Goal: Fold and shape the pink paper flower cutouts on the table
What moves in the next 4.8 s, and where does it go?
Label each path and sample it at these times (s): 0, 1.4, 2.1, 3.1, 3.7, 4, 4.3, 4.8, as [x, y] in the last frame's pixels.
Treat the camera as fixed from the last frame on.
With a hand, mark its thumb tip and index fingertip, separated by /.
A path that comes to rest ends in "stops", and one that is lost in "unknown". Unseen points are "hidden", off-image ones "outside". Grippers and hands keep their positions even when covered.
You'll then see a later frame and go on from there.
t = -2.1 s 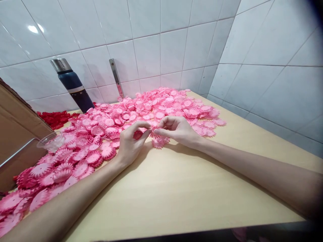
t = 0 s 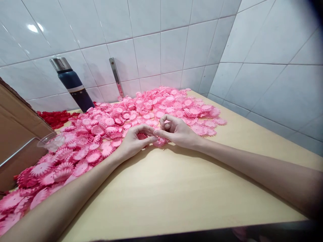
pink paper flower cutout: [157, 134] [152, 129] [153, 129] [154, 130] [154, 130] [149, 128] [154, 127] [154, 127]
left hand: [160, 139]/[157, 135] [156, 133]/[149, 126] [154, 131]/[150, 125] [151, 133]/[152, 130] [150, 131]/[152, 128] [148, 127]/[144, 120] [155, 132]/[149, 124] [153, 128]/[149, 124]
right hand: [155, 133]/[164, 129] [155, 134]/[153, 125] [156, 131]/[155, 126] [156, 135]/[158, 128] [159, 134]/[161, 128] [159, 124]/[165, 121] [154, 134]/[155, 131] [156, 132]/[158, 125]

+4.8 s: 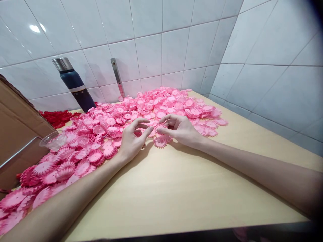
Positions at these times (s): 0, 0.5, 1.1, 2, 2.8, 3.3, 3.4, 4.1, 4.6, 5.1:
pink paper flower cutout: [155, 127] [157, 130] [151, 129] [156, 128] [160, 129] [160, 132] [160, 133] [162, 133] [158, 129] [160, 129]
left hand: [155, 128]/[150, 124] [159, 134]/[156, 126] [156, 135]/[148, 117] [159, 137]/[158, 124] [162, 141]/[160, 125] [162, 140]/[159, 129] [162, 140]/[159, 129] [161, 139]/[160, 128] [158, 136]/[155, 126] [161, 140]/[159, 127]
right hand: [157, 132]/[159, 125] [156, 131]/[158, 126] [159, 123]/[161, 125] [159, 126]/[159, 127] [157, 131]/[158, 121] [158, 126]/[160, 125] [158, 126]/[160, 128] [161, 120]/[164, 126] [162, 123]/[161, 120] [157, 131]/[157, 124]

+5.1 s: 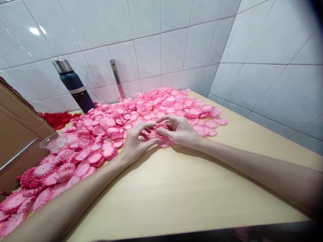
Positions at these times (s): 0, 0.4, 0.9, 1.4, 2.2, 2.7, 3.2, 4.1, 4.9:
pink paper flower cutout: [160, 130] [159, 131] [160, 134] [159, 134] [156, 133] [158, 129] [153, 129] [155, 129] [156, 131]
left hand: [161, 141]/[158, 127] [161, 141]/[158, 129] [164, 143]/[160, 128] [161, 140]/[159, 129] [158, 141]/[156, 131] [158, 139]/[155, 126] [155, 135]/[153, 122] [158, 138]/[158, 125] [159, 139]/[159, 126]
right hand: [157, 131]/[156, 124] [156, 131]/[158, 124] [158, 126]/[158, 125] [158, 125]/[161, 128] [158, 131]/[162, 125] [163, 120]/[164, 119] [157, 129]/[154, 126] [157, 131]/[157, 136] [158, 132]/[158, 135]

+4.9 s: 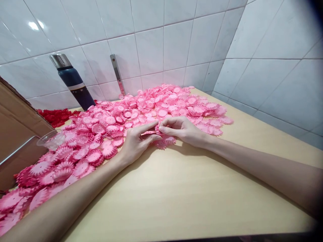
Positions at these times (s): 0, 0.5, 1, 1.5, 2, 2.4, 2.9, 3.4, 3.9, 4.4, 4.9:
left hand: [161, 138]/[161, 124] [159, 132]/[155, 133] [152, 129]/[152, 132] [152, 129]/[153, 131] [152, 132]/[152, 124] [154, 130]/[152, 134] [156, 130]/[156, 133] [157, 129]/[153, 137] [157, 128]/[155, 134] [161, 132]/[157, 136] [162, 132]/[158, 137]
right hand: [160, 131]/[159, 134] [159, 127]/[160, 132] [161, 122]/[164, 128] [161, 121]/[166, 124] [161, 128]/[166, 130] [161, 129]/[163, 126] [165, 129]/[159, 131] [163, 122]/[164, 120] [161, 122]/[161, 116] [161, 127]/[158, 121] [162, 130]/[159, 124]

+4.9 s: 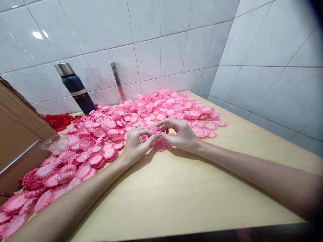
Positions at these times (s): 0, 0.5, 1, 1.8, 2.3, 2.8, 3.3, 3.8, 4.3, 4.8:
pink paper flower cutout: [157, 131] [156, 131] [157, 132] [157, 133] [158, 134] [158, 134] [158, 132] [149, 128] [96, 100] hidden
left hand: [160, 135]/[157, 140] [157, 135]/[155, 138] [157, 135]/[156, 138] [158, 135]/[156, 138] [158, 135]/[156, 137] [157, 136]/[156, 137] [158, 135]/[156, 138] [155, 134]/[150, 124] [101, 106]/[100, 95] [119, 122]/[122, 123]
right hand: [160, 133]/[157, 128] [158, 131]/[157, 125] [160, 132]/[159, 133] [157, 131]/[158, 134] [159, 129]/[159, 134] [158, 129]/[159, 135] [158, 129]/[158, 134] [160, 129]/[156, 126] [158, 132]/[156, 125] [158, 134]/[155, 129]

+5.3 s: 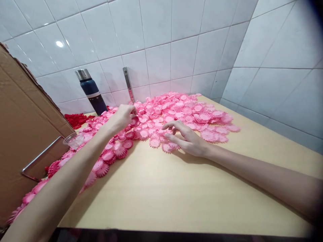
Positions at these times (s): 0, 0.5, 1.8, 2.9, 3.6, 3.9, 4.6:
pink paper flower cutout: [135, 118] [139, 124] [168, 130] [168, 130] [166, 129] [166, 130] [163, 128]
left hand: [131, 116]/[135, 118] [138, 128]/[143, 124] [166, 131]/[161, 133] [167, 130]/[167, 131] [166, 128]/[166, 130] [167, 129]/[166, 131] [162, 126]/[159, 128]
right hand: [167, 135]/[164, 131] [166, 136]/[163, 132] [172, 125]/[172, 130] [173, 122]/[170, 131] [170, 128]/[167, 134] stops

